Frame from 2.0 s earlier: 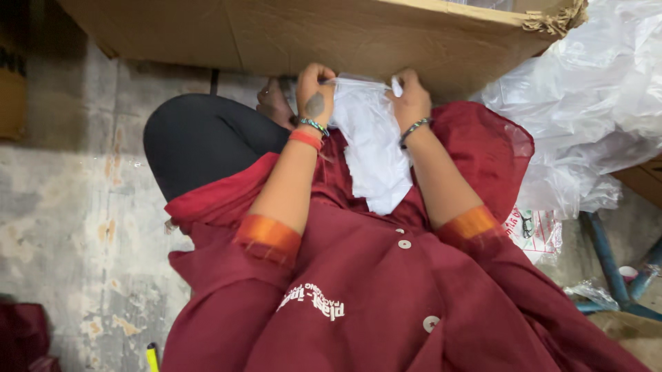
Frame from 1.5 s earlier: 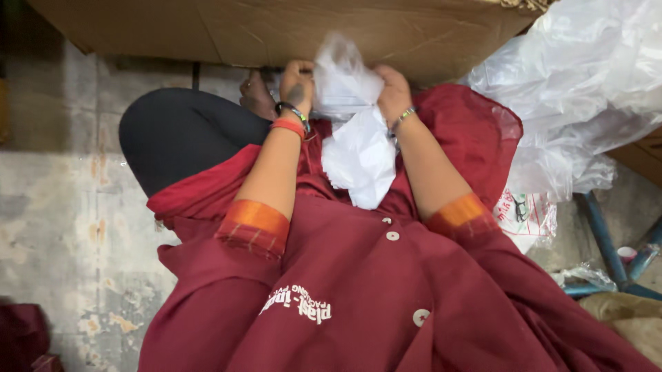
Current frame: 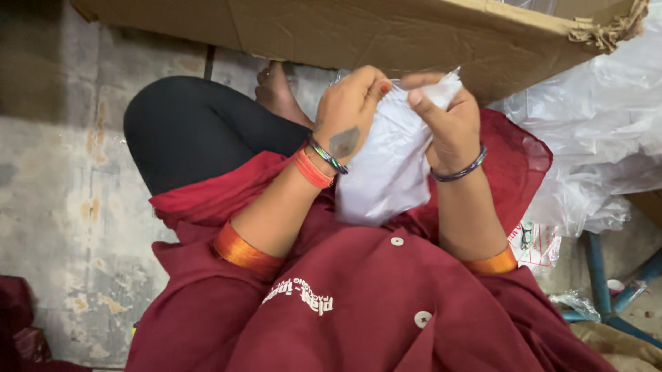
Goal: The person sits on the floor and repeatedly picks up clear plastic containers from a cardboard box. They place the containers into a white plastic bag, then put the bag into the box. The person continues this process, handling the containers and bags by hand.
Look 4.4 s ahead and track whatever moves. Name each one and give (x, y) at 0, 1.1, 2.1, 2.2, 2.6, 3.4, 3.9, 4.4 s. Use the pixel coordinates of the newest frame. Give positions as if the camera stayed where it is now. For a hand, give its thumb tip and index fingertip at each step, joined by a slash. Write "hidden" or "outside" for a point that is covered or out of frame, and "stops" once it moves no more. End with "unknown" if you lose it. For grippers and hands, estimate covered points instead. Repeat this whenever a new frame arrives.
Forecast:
bunch of white plastic bags: (388, 160) (378, 170) (396, 178) (396, 177) (401, 193) (386, 156) (371, 158) (374, 157)
left hand: (387, 82)/(381, 85) (322, 77)/(323, 75) (380, 122)/(383, 113) (375, 113)/(378, 103) (372, 110)/(376, 105) (404, 121)/(396, 76) (375, 85)/(367, 80) (370, 94)/(368, 84)
right hand: (418, 91)/(415, 83) (376, 118)/(383, 107) (443, 137)/(437, 128) (434, 139)/(431, 129) (427, 183)/(420, 144) (412, 89)/(402, 82) (385, 89)/(381, 87) (386, 89)/(381, 90)

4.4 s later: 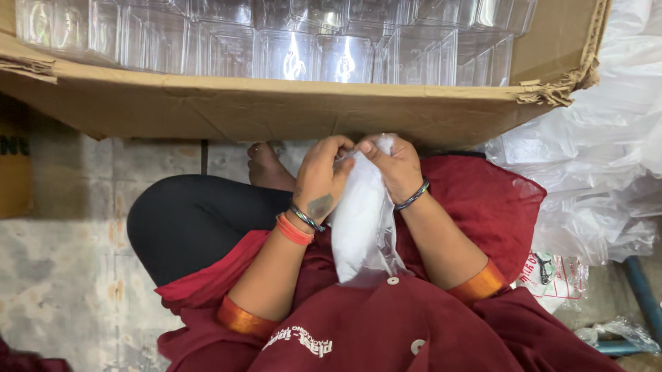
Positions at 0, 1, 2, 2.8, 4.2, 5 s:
bunch of white plastic bags: (364, 215) (362, 207) (446, 241) (524, 211) (376, 214) (361, 215)
clear plastic container: hidden (338, 143) (456, 211) hidden hidden hidden
clear plastic container: hidden hidden hidden (447, 1) (449, 48) (327, 197)
left hand: (350, 158)/(346, 148) (307, 113)/(308, 109) (429, 166)/(439, 163) (388, 56)/(374, 32) (329, 42)/outside (275, 177)/(292, 146)
right hand: (367, 147)/(363, 147) (355, 118)/(355, 117) (493, 228)/(466, 211) (572, 161)/(569, 158) (337, 174)/(334, 170) (328, 165)/(328, 161)

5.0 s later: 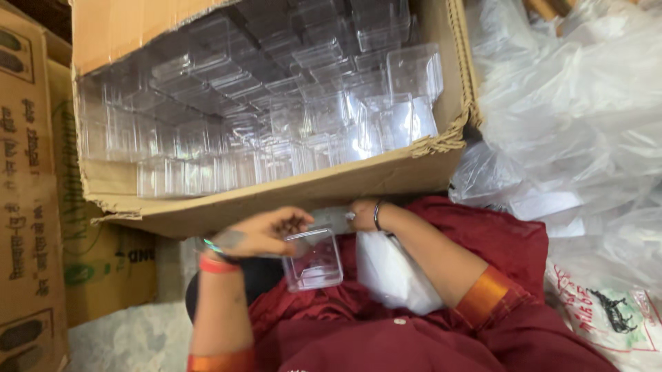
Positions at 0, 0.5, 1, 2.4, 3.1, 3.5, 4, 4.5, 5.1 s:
bunch of white plastic bags: (393, 271) (415, 263) (382, 256) (406, 264) (398, 256) (377, 259) (377, 260) (381, 258) (420, 256)
clear plastic container: (312, 258) (324, 231) (324, 231) hidden hidden hidden hidden hidden hidden
clear plastic container: hidden hidden (316, 75) (343, 211) (349, 204) (350, 198) (350, 198) (350, 199) (327, 217)
clear plastic container: hidden hidden hidden (354, 100) (360, 119) (336, 202) (336, 200) (336, 201) (323, 215)
left hand: (285, 249)/(301, 221) (335, 180)/(333, 178) (324, 106)/(321, 108) (321, 111)/(325, 61) (353, 110)/(333, 70) (351, 232)/(327, 165) (355, 227)/(329, 161) (364, 225)/(340, 162) (333, 236)/(323, 193)
right hand: (351, 228)/(353, 225) (374, 200)/(367, 206) (356, 207)/(340, 150) (402, 192)/(334, 177) (396, 186)/(331, 163) (378, 218)/(349, 144) (377, 226)/(343, 153) (371, 223)/(343, 153) (373, 209)/(365, 205)

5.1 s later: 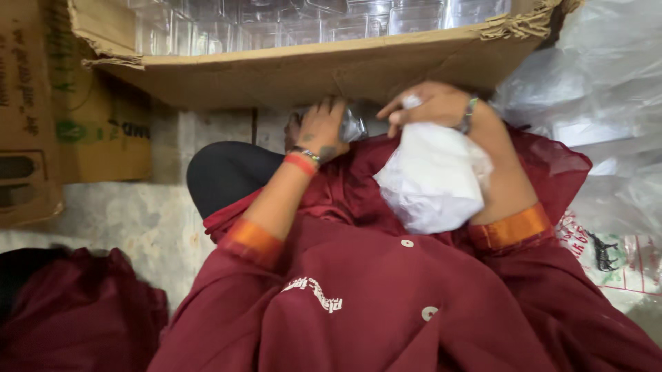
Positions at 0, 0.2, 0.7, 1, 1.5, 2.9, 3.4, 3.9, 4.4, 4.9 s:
bunch of white plastic bags: (432, 176) (424, 180) (403, 187) (409, 185) (397, 188) (408, 177) (421, 179) (413, 190) (404, 184) (394, 192)
clear plastic container: outside outside outside outside outside outside (338, 127) (332, 130) stops
left hand: (345, 146)/(343, 98) (356, 141)/(343, 91) (357, 125)/(332, 110) (354, 124)/(333, 102) outside outside (332, 124)/(320, 106) (321, 100)/(305, 88) (318, 13)/outside outside
right hand: (397, 119)/(387, 116) (394, 121)/(397, 115) (372, 153)/(373, 143) (395, 122)/(390, 113) (393, 122)/(390, 111) (391, 124)/(384, 105) (388, 133)/(382, 117) (389, 141)/(386, 129) (394, 127)/(394, 119) (384, 133)/(382, 126)

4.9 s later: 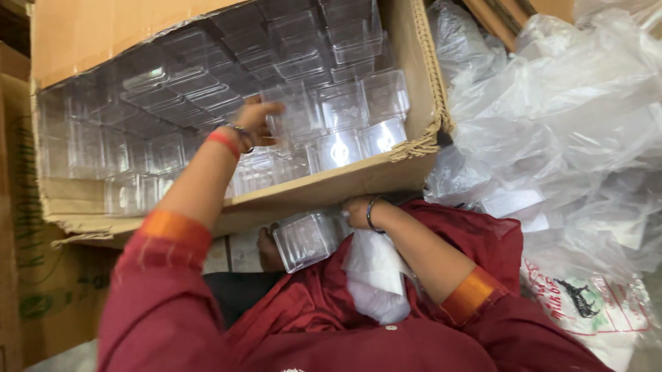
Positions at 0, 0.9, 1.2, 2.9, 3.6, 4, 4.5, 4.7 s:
bunch of white plastic bags: (376, 275) (385, 263) (397, 268) (381, 339) (361, 337) (402, 351) outside outside
clear plastic container: (292, 112) (272, 71) (274, 248) (273, 270) stops
white packet with red print: (581, 305) (581, 305) (581, 305) (576, 330) outside stops
left hand: (282, 106)/(272, 99) (266, 90)/(235, 52) (256, 252)/(245, 209) (391, 355)/(380, 329) (374, 354)/(362, 329) (414, 364)/(368, 289) outside/(372, 366) (391, 346)/(389, 332)
right hand: (351, 221)/(348, 214) (352, 217)/(348, 200) (370, 216)/(358, 196) (557, 284)/(563, 276) outside outside/(400, 325) (417, 340)/(423, 338) (418, 351)/(423, 327)

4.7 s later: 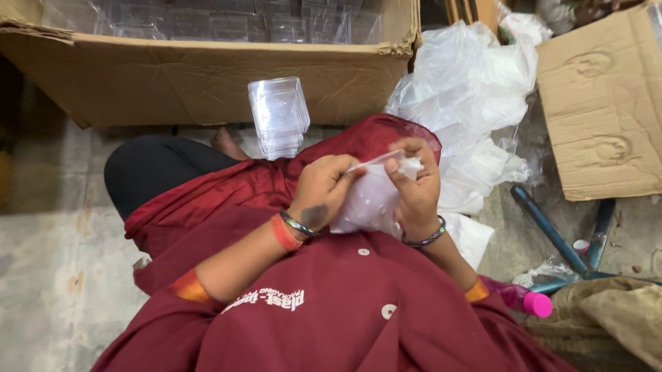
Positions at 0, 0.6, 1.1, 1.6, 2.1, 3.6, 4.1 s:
bunch of white plastic bags: (372, 196) (361, 201) (357, 198) (364, 199) (337, 141) (417, 168) (355, 179)
left hand: (366, 166)/(363, 163) (352, 171)/(347, 155) (342, 160)/(340, 163) (292, 133)/(303, 143) (266, 86)/(265, 80) (316, 139)/(292, 109) (358, 173)/(343, 141)
right hand: (386, 167)/(390, 155) (376, 162)/(369, 164) (374, 165)/(365, 167) (373, 158)/(374, 173) (322, 95)/(320, 84) (466, 89)/(455, 88) (359, 119)/(347, 126)

